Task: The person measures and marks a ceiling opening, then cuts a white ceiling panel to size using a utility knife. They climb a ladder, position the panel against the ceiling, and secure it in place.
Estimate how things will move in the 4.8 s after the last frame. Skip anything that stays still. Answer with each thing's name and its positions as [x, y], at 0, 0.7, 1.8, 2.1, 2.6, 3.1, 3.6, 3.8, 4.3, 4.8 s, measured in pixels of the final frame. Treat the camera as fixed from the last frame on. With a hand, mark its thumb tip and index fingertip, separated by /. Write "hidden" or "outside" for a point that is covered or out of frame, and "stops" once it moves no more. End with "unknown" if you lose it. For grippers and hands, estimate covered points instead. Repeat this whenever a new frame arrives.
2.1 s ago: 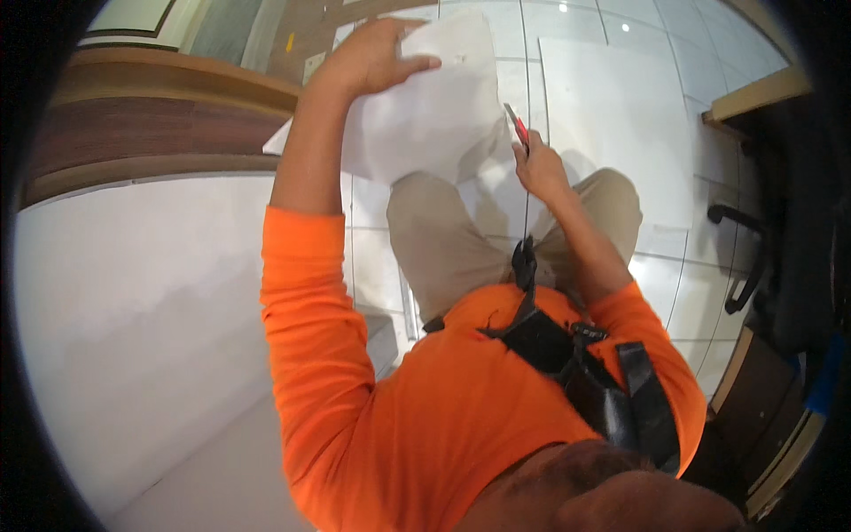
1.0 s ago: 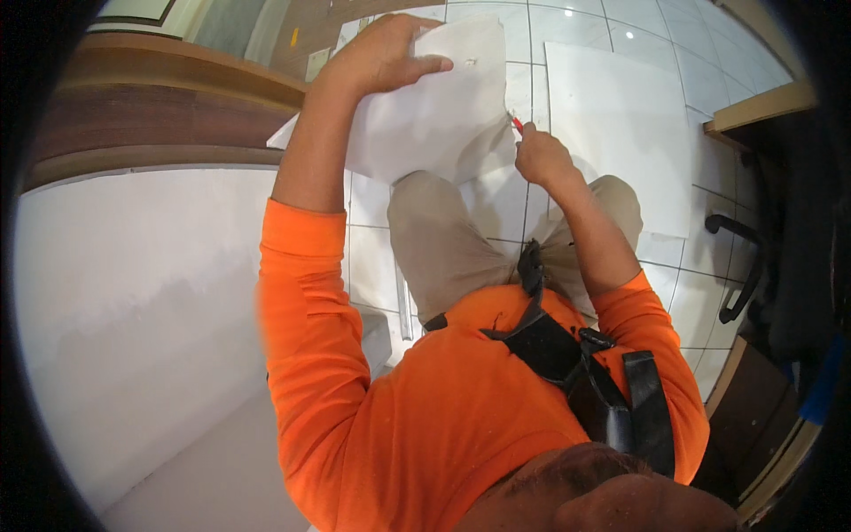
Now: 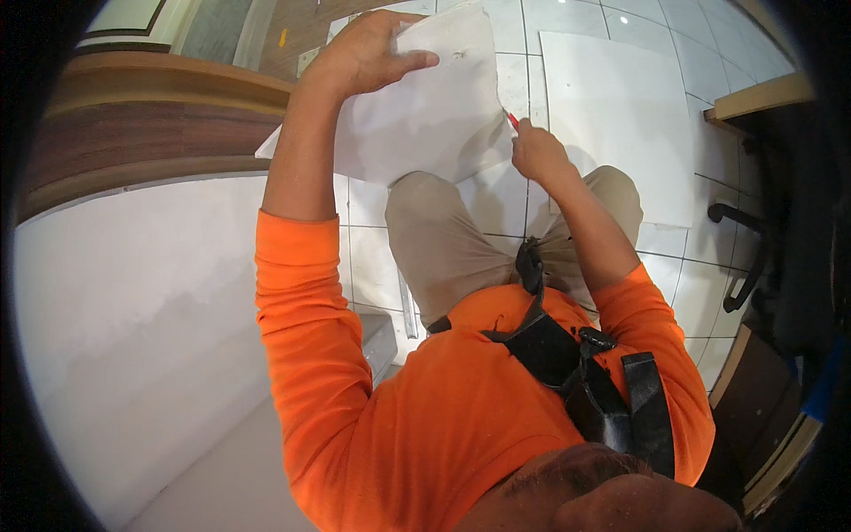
white ceiling panel: [410, 112] [412, 108] [420, 104] [420, 106] stops
red utility knife: [516, 125] [519, 129] [518, 134] [526, 118] [521, 109] [524, 100] [528, 125] [524, 109] [530, 112] [523, 105]
left hand: [430, 58]/[426, 31] [434, 57]/[425, 28] [457, 49]/[450, 23] [445, 57]/[438, 33] [453, 50]/[443, 16] [459, 52]/[454, 22] [467, 48]/[463, 18] [456, 50]/[457, 22] [465, 50]/[462, 22] [464, 52]/[462, 25]
right hand: [516, 139]/[525, 133] [520, 145]/[529, 139] [516, 143]/[524, 139] [524, 131]/[529, 122] [519, 120]/[529, 114] [523, 117]/[533, 109] [528, 135]/[537, 128] [525, 129]/[535, 122] [527, 121]/[537, 118] [520, 113]/[531, 110]

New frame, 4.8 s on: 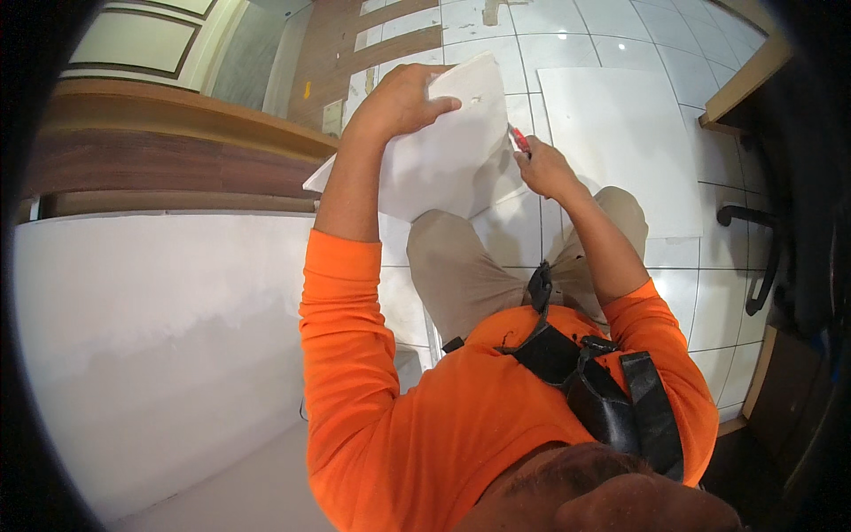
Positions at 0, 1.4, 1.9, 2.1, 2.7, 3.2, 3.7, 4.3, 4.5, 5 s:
red utility knife: [521, 142] [520, 126] [521, 132] [513, 131] [525, 146] [520, 135] [530, 160] [527, 161] [525, 156] [528, 167]
right hand: [519, 150]/[530, 146] [516, 145]/[528, 139] [514, 145]/[525, 137] [506, 144]/[517, 136] [519, 160]/[526, 150] [515, 153]/[523, 143] [526, 166]/[533, 156] stops

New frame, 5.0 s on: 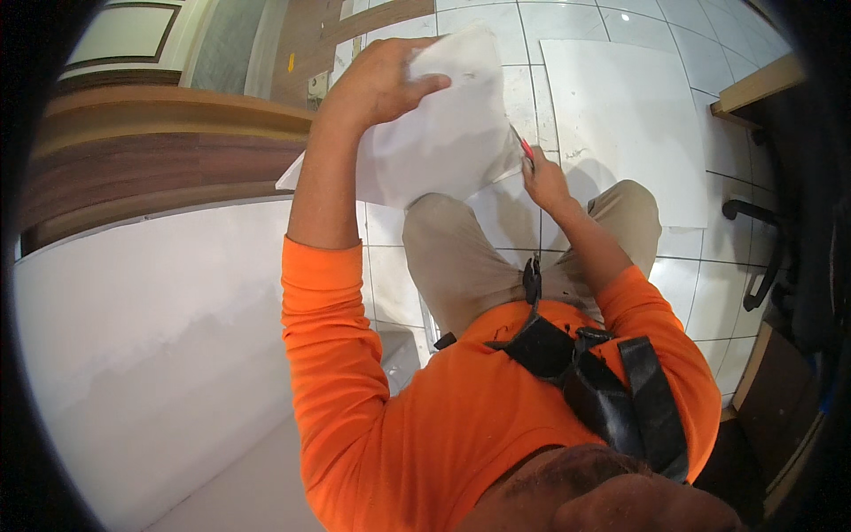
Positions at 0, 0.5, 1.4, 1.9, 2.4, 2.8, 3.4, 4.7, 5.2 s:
red utility knife: [527, 150] [522, 140] [526, 136] [548, 199] [554, 160] [528, 164] [528, 146] [524, 180] [537, 205]
left hand: [443, 79]/[435, 48] [438, 82]/[431, 49] [433, 88]/[427, 61] [440, 90]/[431, 57] [439, 93]/[429, 62] [431, 94]/[427, 58] [447, 92]/[425, 66] [433, 98]/[399, 83] [423, 90]/[398, 93]
right hand: [522, 150]/[529, 143] [517, 159]/[527, 153] [519, 148]/[529, 146] [532, 190]/[542, 182] [549, 170]/[558, 168] [522, 178]/[531, 173] [512, 153]/[514, 157] [516, 165]/[516, 166] [530, 179]/[524, 184]

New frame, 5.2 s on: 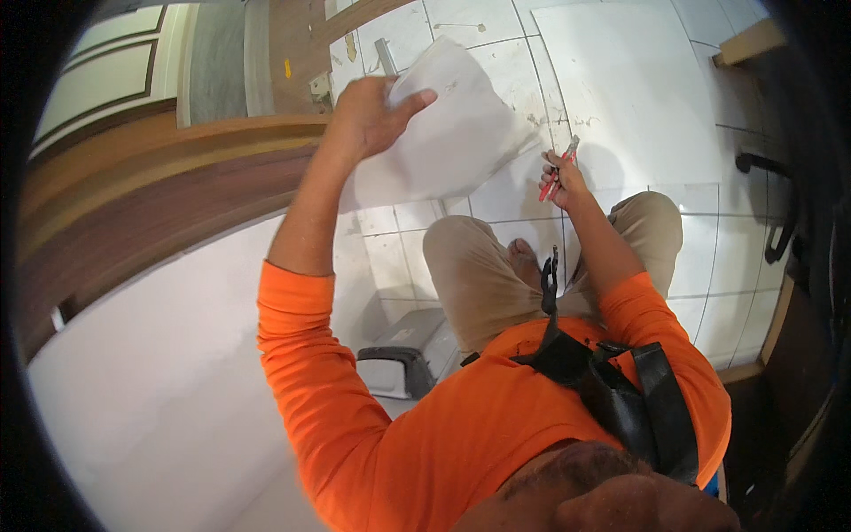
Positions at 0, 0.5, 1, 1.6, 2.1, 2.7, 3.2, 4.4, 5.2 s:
white ceiling panel: [433, 136] [363, 122] hidden hidden hidden hidden hidden outside outside
red utility knife: [556, 174] [558, 252] [821, 175] hidden hidden hidden outside outside outside
left hand: [430, 95]/[406, 98] [146, 212]/[182, 210] [109, 244]/[178, 173] unknown
right hand: [546, 150]/[541, 154] [573, 191]/[542, 205] unknown

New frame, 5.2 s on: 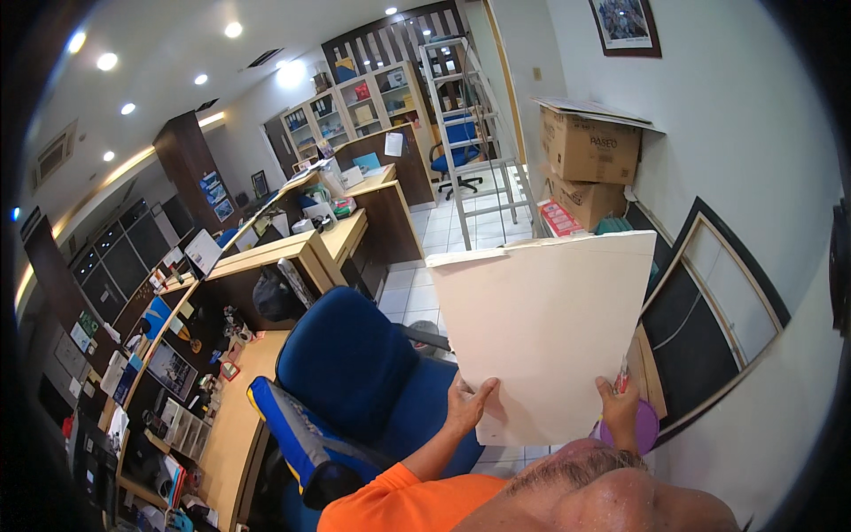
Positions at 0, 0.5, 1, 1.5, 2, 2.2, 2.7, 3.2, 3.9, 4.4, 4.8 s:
white ceiling panel: [543, 339] [530, 267] [501, 220] [433, 195] [407, 178] [405, 169] [395, 140] [384, 120] [370, 98] [353, 66] [360, 59]
red utility knife: [621, 383] [597, 300] [562, 235] [549, 212] [545, 176] [531, 146] hidden hidden [495, 60] [492, 72] [504, 50]
left hand: [496, 379]/[483, 365] [498, 303]/[485, 299] [477, 251]/[471, 253] [423, 222]/[419, 230] [401, 198]/[393, 206] [399, 189]/[392, 194] [396, 157]/[389, 165] [390, 103]/[376, 115] [374, 95]/[363, 108] [357, 74]/[349, 83] [364, 63]/[355, 72]
right hand: [598, 383]/[609, 374] [574, 302]/[585, 295] [545, 239]/[551, 232] [538, 211]/[540, 211] [534, 175]/[538, 182] [521, 143]/[524, 146] [481, 64]/[489, 63] unknown

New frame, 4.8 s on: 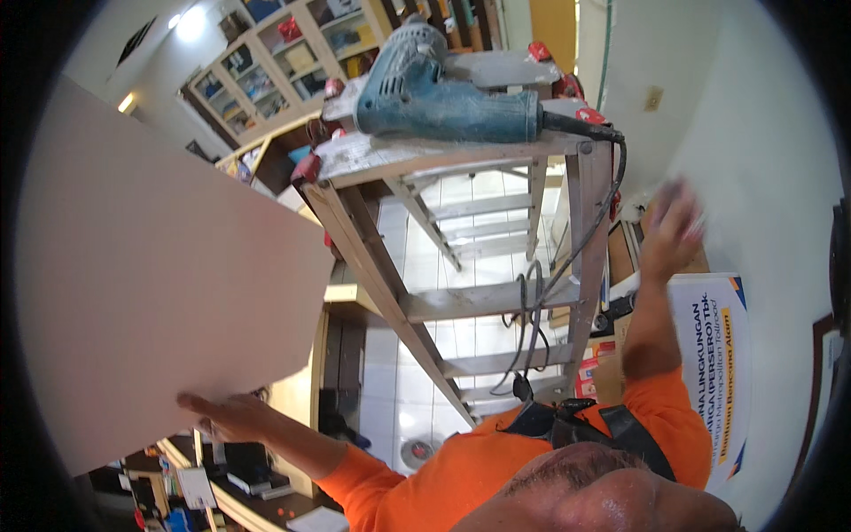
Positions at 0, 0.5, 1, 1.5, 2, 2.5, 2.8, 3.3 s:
white ceiling panel: [153, 279] [193, 401] [199, 364] [100, 208] hidden hidden hidden [127, 76]
red utility knife: [693, 226] [652, 161] [609, 110] [567, 71] [545, 67] [527, 74] [544, 67] [582, 89]
left hand: [179, 397]/[181, 390] [179, 524]/[158, 502] [146, 473]/[131, 461] [70, 347]/[86, 339] unknown
right hand: [672, 181]/[663, 166] [447, 158]/[451, 131] [350, 399]/[340, 366] [540, 77]/[550, 72] [525, 76]/[531, 77] [518, 74]/[517, 71] [529, 73]/[527, 65] [551, 88]/[552, 85]

